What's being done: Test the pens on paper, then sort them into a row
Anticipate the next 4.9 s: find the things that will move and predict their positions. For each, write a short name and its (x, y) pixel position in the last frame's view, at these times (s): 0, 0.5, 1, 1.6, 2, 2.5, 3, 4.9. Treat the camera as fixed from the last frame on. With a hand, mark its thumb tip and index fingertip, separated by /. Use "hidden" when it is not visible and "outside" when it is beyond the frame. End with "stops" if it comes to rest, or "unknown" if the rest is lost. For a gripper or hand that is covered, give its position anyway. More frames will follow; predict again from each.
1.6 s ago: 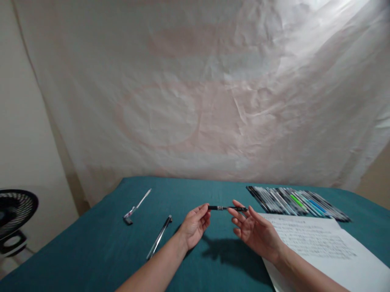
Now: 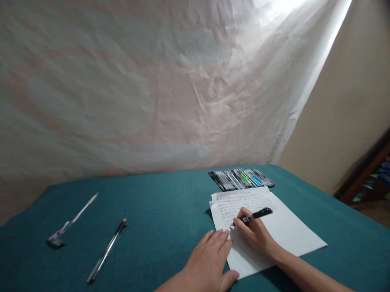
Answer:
black pen with silver band: (252, 217) (251, 220) (253, 219) (252, 220) (252, 220) (246, 244) (227, 234) (212, 179)
right hand: (236, 220)/(240, 226) (236, 222)/(240, 227) (237, 222)/(240, 227) (237, 223)/(240, 228) (237, 223)/(241, 229) (231, 229)/(225, 224) (218, 228)/(217, 225) (210, 179)/(212, 180)

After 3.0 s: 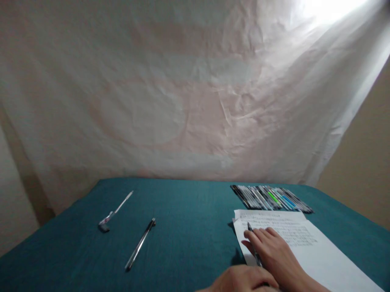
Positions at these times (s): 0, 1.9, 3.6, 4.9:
black pen with silver band: (257, 252) (236, 191) hidden hidden
clear pen with black grip: (141, 243) (141, 243) (215, 223) (224, 237)
left hand: outside (246, 270)/(246, 264) (221, 229)/(226, 227) (235, 234)/(233, 228)
right hand: (246, 244)/(245, 240) (235, 191)/(237, 192) (231, 250)/(224, 252) (239, 222)/(238, 231)

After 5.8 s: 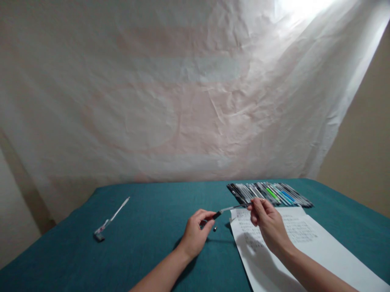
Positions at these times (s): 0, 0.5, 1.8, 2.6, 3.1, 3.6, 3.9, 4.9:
clear pen with black grip: (207, 221) (208, 223) (206, 222) (209, 224) (211, 227) (213, 228) (218, 230) (216, 231)
small pen tip cone: (214, 230) (214, 230) hidden (233, 211) (228, 220) hidden hidden hidden
left hand: (213, 221)/(218, 217) (215, 223)/(221, 218) (211, 223)/(218, 218) (215, 224)/(222, 220) (216, 227)/(224, 222) (214, 231)/(224, 227) (219, 235)/(229, 231) (216, 234)/(225, 230)
right hand: (256, 201)/(251, 203) (233, 222)/(229, 216) (229, 241)/(225, 244) (237, 215)/(235, 206) (232, 221)/(229, 216) (230, 225)/(230, 229) (231, 225)/(232, 229) (233, 229)/(237, 238)

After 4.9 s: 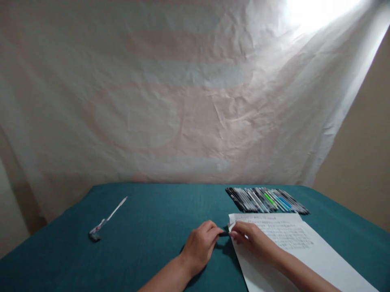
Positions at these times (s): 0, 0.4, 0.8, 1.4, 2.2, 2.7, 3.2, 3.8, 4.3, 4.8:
clear pen with black grip: (217, 234) (218, 234) (221, 231) (221, 233) (273, 223) (281, 245) stops
left hand: (217, 237)/(226, 234) (219, 237)/(227, 234) (220, 236)/(228, 232) (220, 236)/(228, 233) (244, 282)/(254, 267) (246, 285)/(256, 269) stops
right hand: (234, 233)/(237, 242) (235, 236)/(236, 238) (236, 234)/(237, 235) (235, 235)/(235, 234) (256, 231)/(256, 232) (261, 246)/(265, 253) stops

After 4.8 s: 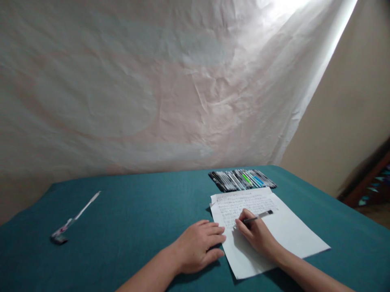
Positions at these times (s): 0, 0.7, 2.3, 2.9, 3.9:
clear pen with black grip: (254, 217) (257, 216) (214, 185) (214, 185) hidden
handwritten paper sheets: (266, 231) (266, 231) (266, 231) (287, 232) (266, 220)
left hand: (224, 257)/(231, 241) (223, 257)/(231, 241) (218, 250)/(221, 239) (217, 246)/(220, 235) (216, 245)/(216, 236)
right hand: (238, 222)/(241, 226) (240, 220)/(244, 226) (217, 183)/(216, 187) (239, 204)/(246, 214) (213, 181)/(227, 170)

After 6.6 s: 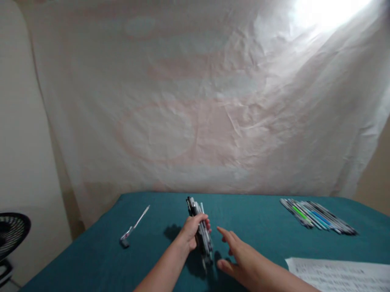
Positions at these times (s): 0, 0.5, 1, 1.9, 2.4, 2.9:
bunch of black and clear pens: (200, 232) (151, 217) (153, 227) (154, 225) (153, 224) (152, 222)
left hand: (207, 216)/(209, 221) (164, 210)/(160, 209) (171, 210)/(158, 206) (171, 221)/(168, 206) (175, 233)/(180, 221) (171, 215)/(167, 206)
right hand: (226, 266)/(218, 230) (241, 282)/(225, 254) (239, 283)/(225, 262) (236, 280)/(224, 264) stops

